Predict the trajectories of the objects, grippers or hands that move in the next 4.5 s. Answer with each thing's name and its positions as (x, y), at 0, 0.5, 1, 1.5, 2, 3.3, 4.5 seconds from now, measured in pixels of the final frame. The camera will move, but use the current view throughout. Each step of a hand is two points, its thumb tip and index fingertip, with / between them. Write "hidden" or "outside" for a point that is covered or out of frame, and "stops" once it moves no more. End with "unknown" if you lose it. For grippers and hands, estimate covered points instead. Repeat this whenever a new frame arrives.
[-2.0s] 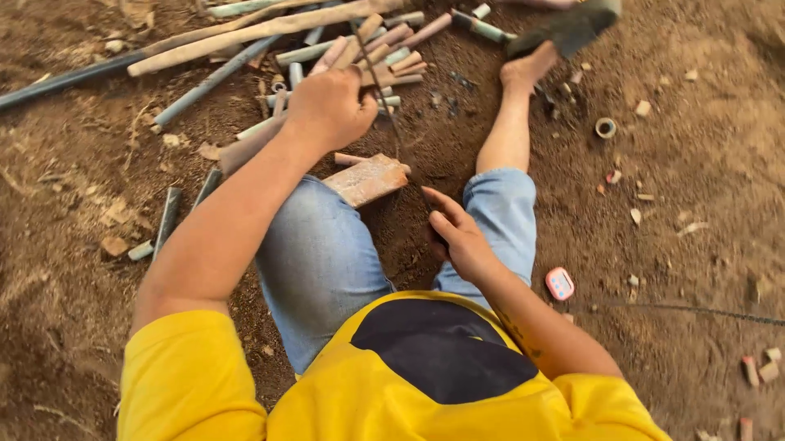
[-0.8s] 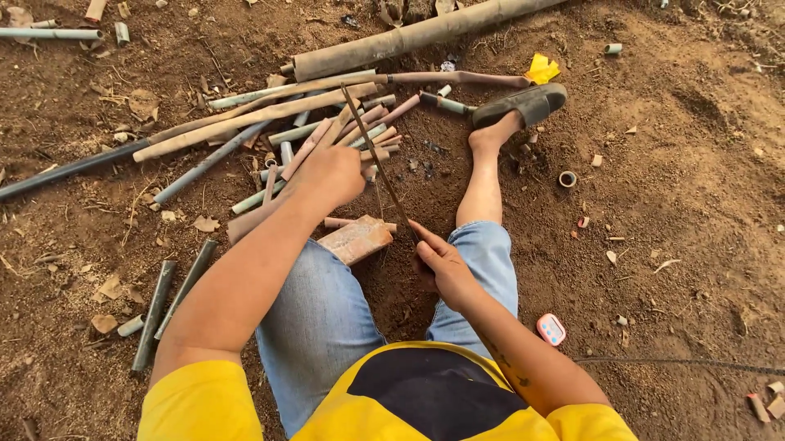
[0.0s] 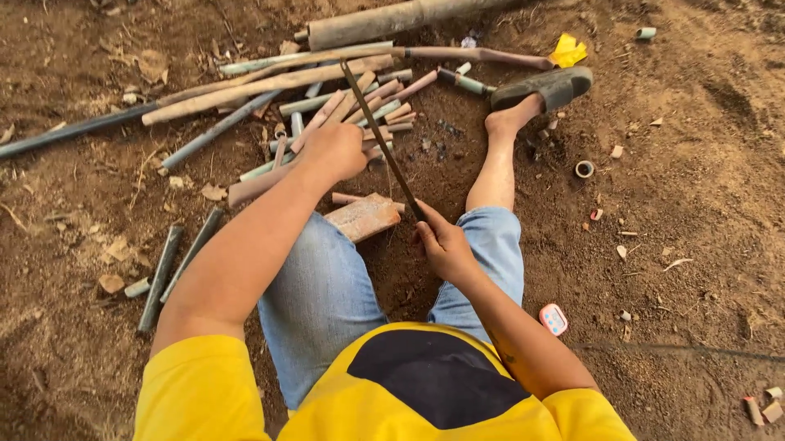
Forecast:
hacksaw: (385, 152) (394, 141) (380, 146) (369, 139) (364, 138) (366, 145) (373, 143)
thick brownish plastic pipe: (275, 179) (274, 181) (271, 185) (256, 191) (249, 184) (254, 177) (264, 178)
left hand: (364, 154)/(354, 152) (367, 155)/(355, 151) (361, 150)/(352, 154) (347, 143)/(337, 144) (342, 150)/(333, 149) (338, 144)/(332, 148) (347, 149)/(338, 160)
right hand: (423, 224)/(415, 201) (425, 222)/(426, 181) (423, 230)/(414, 187) (412, 224)/(406, 179) (401, 229)/(401, 179) (404, 236)/(404, 186) (402, 242)/(403, 189)

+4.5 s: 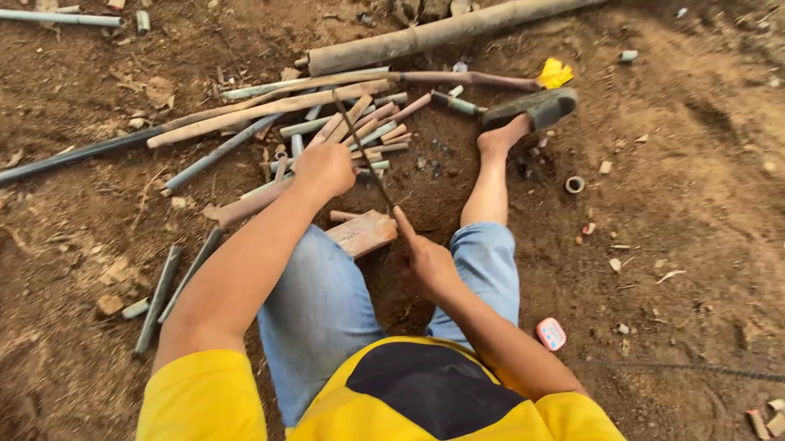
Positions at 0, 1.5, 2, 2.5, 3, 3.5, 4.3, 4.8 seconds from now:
thick brownish plastic pipe: (264, 200) (264, 202) (254, 205) (260, 211) (253, 215) hidden hidden hidden
left hand: (344, 171)/(336, 181) (355, 170)/(342, 174) (345, 169)/(336, 170) (350, 183)/(344, 186) (358, 185)/(345, 185) (364, 183)/(334, 182) (367, 169)/(356, 191) (364, 164)/(359, 182)
right hand: (399, 259)/(398, 207) (407, 241)/(404, 195) (400, 242)/(398, 196) (400, 240)/(399, 195) (396, 248)/(399, 199) (394, 256)/(397, 205) (405, 256)/(413, 208) (409, 272)/(418, 218)

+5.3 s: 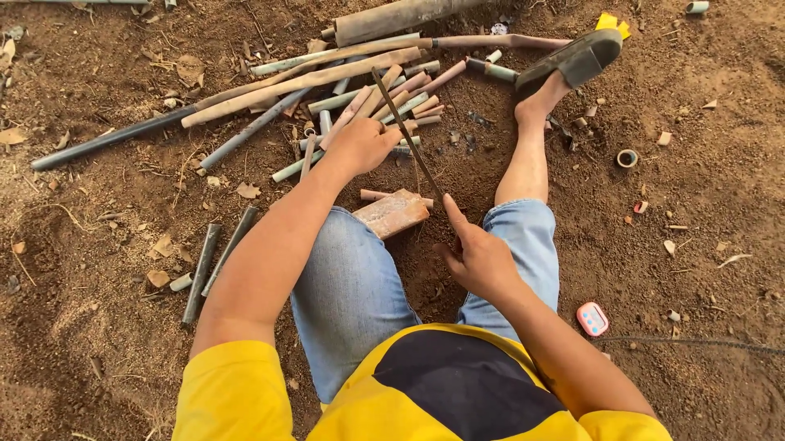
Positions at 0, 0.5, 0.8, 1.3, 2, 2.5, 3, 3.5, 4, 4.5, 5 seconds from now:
thick brownish plastic pipe: hidden (280, 199) (284, 187) (290, 188) hidden hidden (287, 197) (298, 192) (308, 185) (309, 177) (313, 175)
left hand: (397, 141)/(385, 158) (406, 155)/(395, 158) (389, 151)/(384, 145) (401, 163)/(385, 166) (401, 160)/(382, 157) (397, 157)/(378, 149) (391, 146)/(405, 132) (391, 156)/(388, 156) (406, 149)/(386, 152) (401, 157)/(388, 160) (407, 158)/(390, 160)
right hand: (438, 249)/(449, 192) (438, 243)/(451, 187) (432, 247)/(444, 193) (430, 241)/(445, 188) (417, 243)/(429, 188) (423, 236)/(438, 179) (436, 240)/(439, 188) (438, 236)/(448, 180) (462, 217)/(450, 199) (444, 229)/(433, 212) (453, 221)/(437, 230)

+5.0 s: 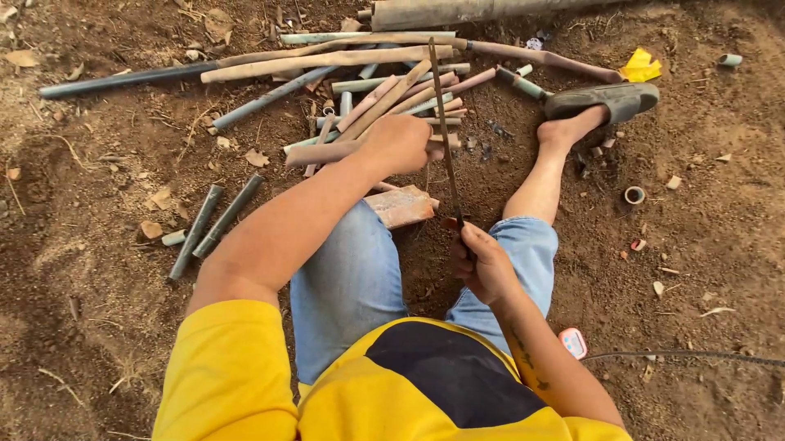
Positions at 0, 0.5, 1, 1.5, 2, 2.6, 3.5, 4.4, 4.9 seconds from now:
hacksaw: (448, 153) (439, 155) (427, 156) (431, 154) (434, 150) (428, 156) (441, 151) stops
thick brownish plastic pipe: (334, 152) (310, 169) (306, 167) (310, 166) (314, 166) (305, 167) (318, 162) (314, 169) (313, 162)
left hand: (431, 152)/(413, 151) (424, 143)/(420, 138) (426, 150)/(410, 146) (423, 160)/(398, 165) (425, 168)/(404, 173) (422, 156)/(400, 158) (427, 160)/(408, 159) (425, 147)/(405, 154) (422, 155)/(405, 156)
right hand: (466, 223)/(448, 229) (463, 231)/(446, 226) (455, 234)/(439, 231) (456, 232)/(439, 228) (458, 226)/(439, 220) (455, 232)/(437, 224) (461, 223)/(440, 215) stops

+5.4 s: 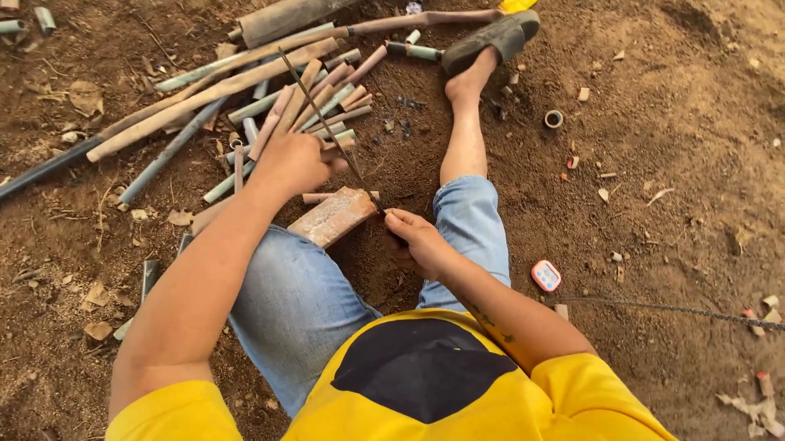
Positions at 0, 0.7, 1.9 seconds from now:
thick brownish plastic pipe: (221, 211) (227, 204) (233, 195)
right hand: (391, 217)/(373, 217) (394, 213)/(377, 212) (392, 215)/(389, 226)

